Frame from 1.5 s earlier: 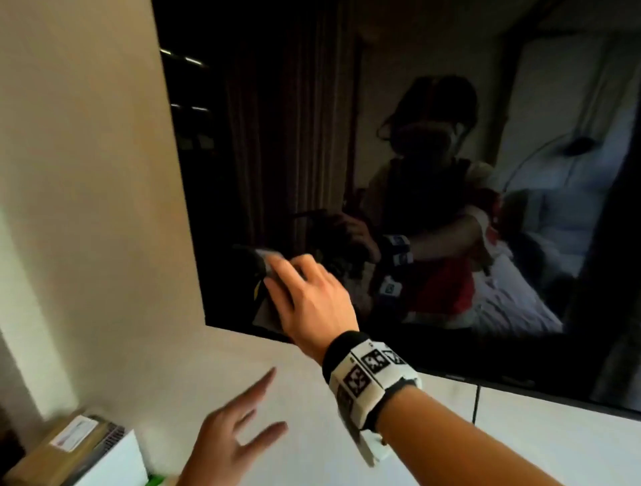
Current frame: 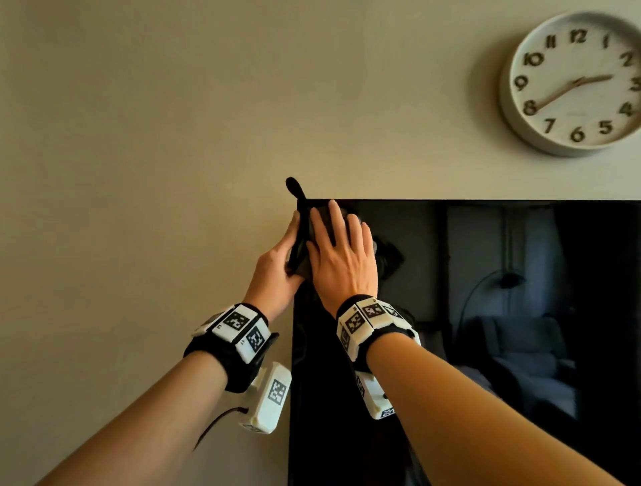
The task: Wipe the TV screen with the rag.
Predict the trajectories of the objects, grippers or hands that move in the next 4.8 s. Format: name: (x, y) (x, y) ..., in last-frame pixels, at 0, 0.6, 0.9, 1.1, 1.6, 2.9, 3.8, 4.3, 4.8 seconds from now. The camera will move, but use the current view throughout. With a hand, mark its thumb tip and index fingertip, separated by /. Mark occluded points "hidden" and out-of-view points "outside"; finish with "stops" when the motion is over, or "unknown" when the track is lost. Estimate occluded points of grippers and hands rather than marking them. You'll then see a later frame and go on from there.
dark gray rag: (330, 240) (336, 257) (334, 279) (334, 342) (333, 405) outside outside outside outside
left hand: (308, 261)/(294, 210) (306, 300)/(292, 250) (304, 333)/(288, 280) (292, 365)/(289, 309) (286, 407)/(288, 353) outside/(283, 453) outside outside outside
right hand: (314, 241)/(322, 212) (315, 255)/(326, 223) (309, 278)/(324, 247) (315, 346)/(326, 314) (311, 401)/(321, 366) outside outside outside outside

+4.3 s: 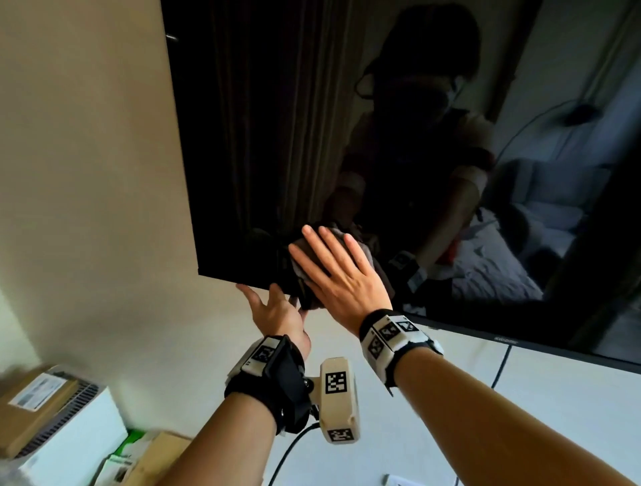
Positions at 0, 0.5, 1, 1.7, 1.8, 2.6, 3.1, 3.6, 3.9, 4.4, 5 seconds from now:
dark gray rag: (329, 266) (374, 278) (444, 292) (503, 303) (539, 314) outside outside outside outside outside outside
left hand: (275, 284)/(238, 283) (313, 292)/(271, 290) (349, 299)/(307, 300) (384, 310)/(343, 306) (391, 314)/(350, 309) (486, 334)/(439, 328) (546, 348)/(494, 341) outside/(623, 364) outside outside outside
right hand: (314, 276)/(303, 239) (350, 288)/(341, 252) (419, 303)/(415, 266) (471, 314)/(466, 278) (504, 320)/(498, 286) (609, 341)/(607, 303) outside outside outside outside outside

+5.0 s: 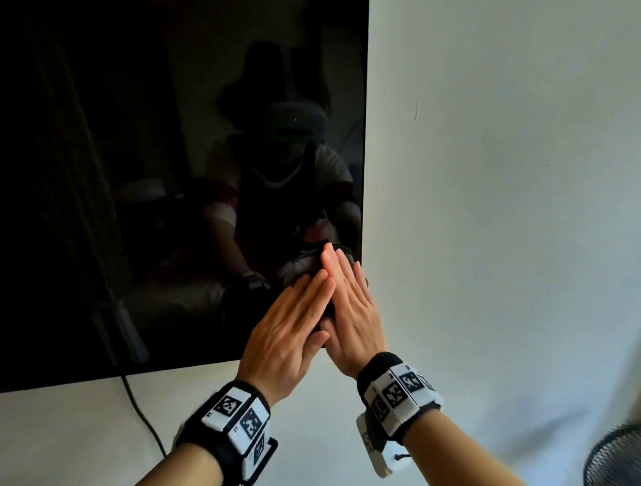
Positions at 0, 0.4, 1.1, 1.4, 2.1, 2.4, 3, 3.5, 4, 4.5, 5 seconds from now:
dark gray rag: (325, 283) (319, 282) (304, 189) (321, 162) (307, 74) (314, 93) outside outside outside outside outside
left hand: (323, 324)/(322, 277) (327, 311)/(319, 268) (322, 225)/(304, 172) (333, 194)/(320, 133) (328, 118)/(309, 49) (330, 121)/(315, 53) outside outside outside outside outside
right hand: (323, 300)/(330, 252) (350, 212)/(362, 169) (354, 210)/(365, 155) (353, 210)/(374, 157) (363, 119)/(379, 56) (364, 56)/outside (361, 12)/outside outside outside outside outside

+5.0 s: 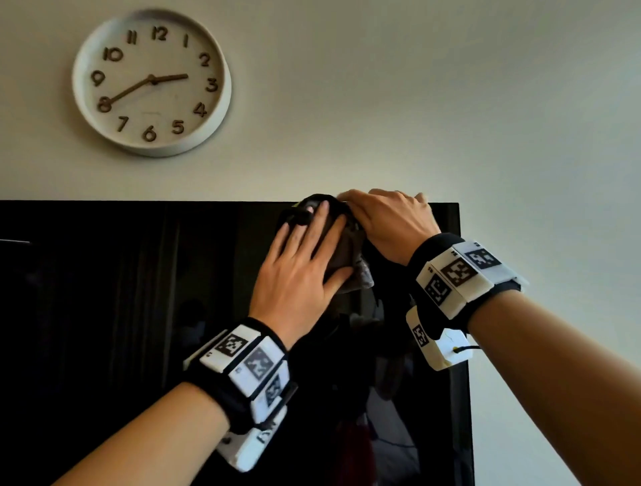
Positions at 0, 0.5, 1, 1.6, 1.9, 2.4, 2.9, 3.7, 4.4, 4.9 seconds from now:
dark gray rag: (329, 243) (247, 245) (197, 244) (88, 246) (120, 251) (45, 254) (12, 248) outside outside outside
left hand: (343, 267)/(332, 218) (261, 271)/(260, 220) (208, 272)/(210, 222) (100, 272)/(106, 221) (131, 277)/(137, 226) (56, 279)/(60, 228) (21, 276)/(29, 225) outside outside outside
right hand: (349, 201)/(339, 198) (309, 221)/(283, 193) (253, 217)/(228, 190) (159, 221)/(132, 187) (156, 221)/(130, 186) (67, 220)/(36, 187) (34, 219)/(3, 184) outside outside outside

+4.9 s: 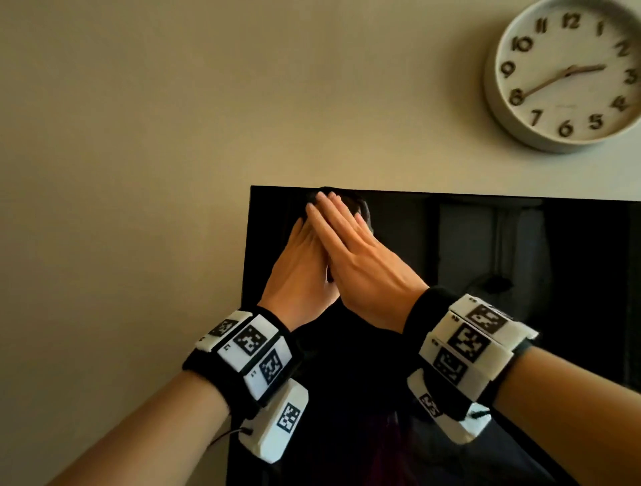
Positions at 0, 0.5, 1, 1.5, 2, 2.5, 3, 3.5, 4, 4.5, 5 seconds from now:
dark gray rag: (335, 228) (383, 242) (440, 243) (458, 268) (640, 257) outside outside outside outside outside outside
left hand: (353, 260)/(340, 204) (336, 325)/(314, 241) (352, 348)/(330, 252) (407, 382)/(378, 279) (498, 406)/(459, 289) (604, 402)/(555, 283) (631, 403)/(582, 291) outside/(633, 292) outside outside outside
right hand: (332, 259)/(315, 206) (339, 266)/(352, 221) (390, 262)/(413, 221) (418, 283)/(431, 240) (570, 256)/(603, 223) (591, 287)/(612, 243) outside outside outside outside outside

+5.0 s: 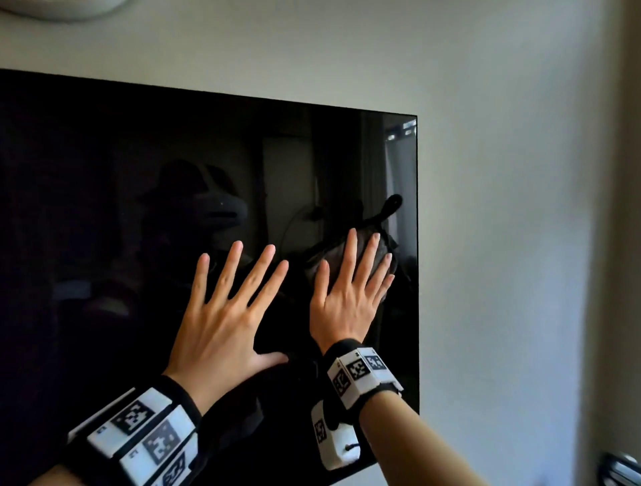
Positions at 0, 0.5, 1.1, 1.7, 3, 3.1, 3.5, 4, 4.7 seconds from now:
dark gray rag: (355, 263) (350, 320) (349, 295) (341, 313) (313, 360) (315, 374) (317, 409) (303, 404) (192, 389)
left hand: (280, 367)/(275, 267) (281, 363)/(274, 271) (278, 362)/(272, 277) (258, 393)/(254, 310) (219, 455)/(222, 363) (214, 468)/(218, 372) (213, 473)/(214, 378) (212, 467)/(212, 378) outside/(89, 425)
right hand: (323, 260)/(354, 229) (318, 320)/(344, 290) (319, 299)/(350, 269) (312, 316)/(344, 287) (287, 354)/(323, 324) (290, 373)/(326, 343) (295, 407)/(330, 377) (282, 403)/(320, 375) (155, 391)/(204, 350)

